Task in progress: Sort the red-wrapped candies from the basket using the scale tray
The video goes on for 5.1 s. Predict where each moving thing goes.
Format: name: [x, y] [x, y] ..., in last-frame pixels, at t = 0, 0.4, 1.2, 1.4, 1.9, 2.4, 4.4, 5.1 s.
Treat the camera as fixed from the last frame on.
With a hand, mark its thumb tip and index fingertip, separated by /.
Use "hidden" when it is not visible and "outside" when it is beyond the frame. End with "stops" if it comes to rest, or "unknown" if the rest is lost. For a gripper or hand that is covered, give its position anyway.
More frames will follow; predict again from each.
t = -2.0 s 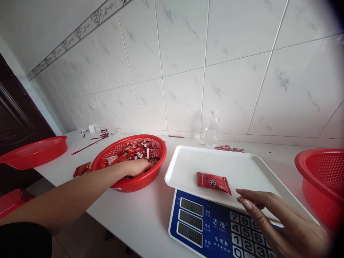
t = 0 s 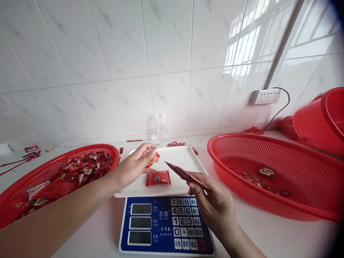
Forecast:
dark red floral snack packet: [185, 176] [177, 183] [178, 193] [180, 194] [181, 197] [180, 191] [178, 204] [175, 201]
left hand: [158, 150]/[160, 151] [172, 174]/[175, 179] [176, 179]/[182, 190] [178, 179]/[185, 191] [179, 187]/[184, 196] [187, 196]/[187, 219] [178, 197]/[174, 218] [176, 200]/[173, 213]
right hand: [190, 180]/[179, 176] [193, 182]/[182, 168] [189, 182]/[192, 210] [191, 183]/[193, 212] [193, 187]/[198, 216] [183, 204]/[180, 226] [190, 188]/[190, 205] [180, 199]/[182, 210]

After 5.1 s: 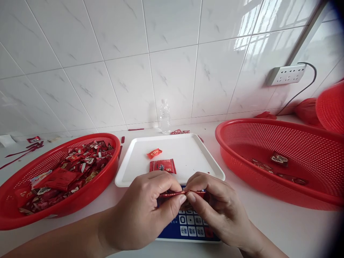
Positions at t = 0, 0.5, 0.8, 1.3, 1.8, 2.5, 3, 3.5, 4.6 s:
dark red floral snack packet: [182, 193] [186, 180] [173, 172] [144, 145] [155, 141] [150, 145] [151, 147] [154, 145] [146, 139]
left hand: [183, 192]/[180, 206] [185, 182]/[180, 192] [177, 162]/[170, 169] [130, 127]/[131, 150] [151, 138]/[151, 146] [148, 152]/[148, 151] [146, 150]/[146, 149] [152, 147]/[150, 155] [152, 141]/[165, 143]
right hand: [187, 191]/[189, 203] [186, 184]/[182, 183] unknown

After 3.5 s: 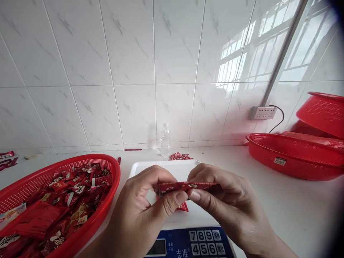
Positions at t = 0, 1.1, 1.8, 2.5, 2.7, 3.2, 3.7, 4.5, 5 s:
dark red floral snack packet: [188, 187] [178, 180] [181, 178] [180, 178] [179, 177] [174, 183] [183, 198] [173, 188] hidden
left hand: [185, 188]/[182, 198] [185, 181]/[202, 186] [183, 179]/[197, 191] [189, 182]/[205, 181] [185, 178]/[195, 175] [178, 176]/[181, 176] [180, 178]/[194, 186] [171, 165]/[180, 156] [169, 178]/[196, 155]
right hand: [187, 189]/[194, 202] [178, 193]/[163, 186] [190, 175]/[189, 202] [187, 173]/[189, 201] [184, 176]/[185, 204] [184, 177]/[189, 194] [188, 174]/[195, 196] [178, 171]/[178, 149] outside/[182, 168]

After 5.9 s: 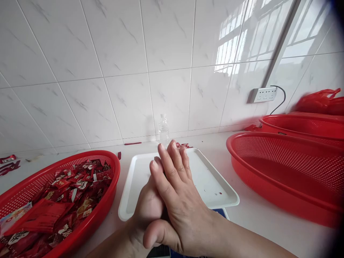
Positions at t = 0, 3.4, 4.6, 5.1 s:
dark red floral snack packet: hidden [183, 220] [166, 182] [172, 171]
left hand: [151, 160]/[165, 141] [162, 197]/[180, 171] [154, 153]/[169, 179] [141, 143]/[163, 141]
right hand: [138, 238]/[160, 158] [177, 200]/[177, 127] [172, 209]/[163, 208] [194, 155]/[172, 147]

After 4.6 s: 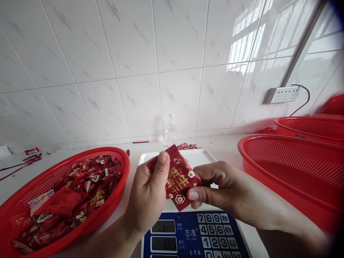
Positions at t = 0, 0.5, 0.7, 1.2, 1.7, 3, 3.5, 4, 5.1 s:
dark red floral snack packet: [176, 178] [182, 168] [190, 175] [195, 158] [188, 166] [187, 173] stops
left hand: [167, 149]/[179, 176] [154, 140]/[174, 139] [184, 169]/[175, 138] [181, 163]/[158, 128] [180, 165]/[162, 129] [105, 195]/[107, 192] [110, 202]/[108, 197] [101, 178]/[101, 172] [165, 171]/[163, 159]
right hand: [183, 202]/[173, 201] [205, 153]/[184, 144] [205, 155]/[186, 143] [230, 215]/[174, 157] [252, 153]/[180, 139] [195, 168]/[185, 161] [194, 171]/[183, 161] [193, 172]/[182, 161] [197, 161]/[188, 156]

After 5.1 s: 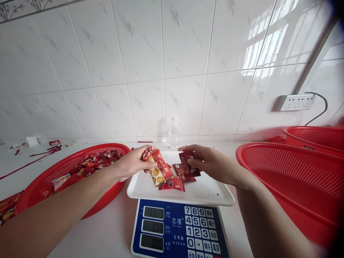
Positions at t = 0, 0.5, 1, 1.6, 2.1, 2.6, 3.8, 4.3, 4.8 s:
dark red floral snack packet: [182, 173] [182, 173] [182, 173] [182, 173] [182, 173] [182, 173] hidden hidden [267, 210]
maroon snack packet with white markings: [189, 164] [193, 185] stops
small red and white candy: [147, 153] [152, 156] [156, 159] [168, 161] stops
left hand: [159, 165]/[159, 155] [153, 161]/[158, 157] [157, 163]/[160, 157] [154, 157]/[155, 145] [136, 185]/[139, 171] [136, 185]/[141, 175] [138, 183]/[144, 178] [137, 183]/[145, 179] [139, 187]/[132, 161]
right hand: [188, 159]/[182, 154] [182, 166]/[175, 157] [189, 168]/[183, 161] [190, 169]/[182, 158] [185, 168]/[176, 162] [182, 165]/[185, 165] unknown

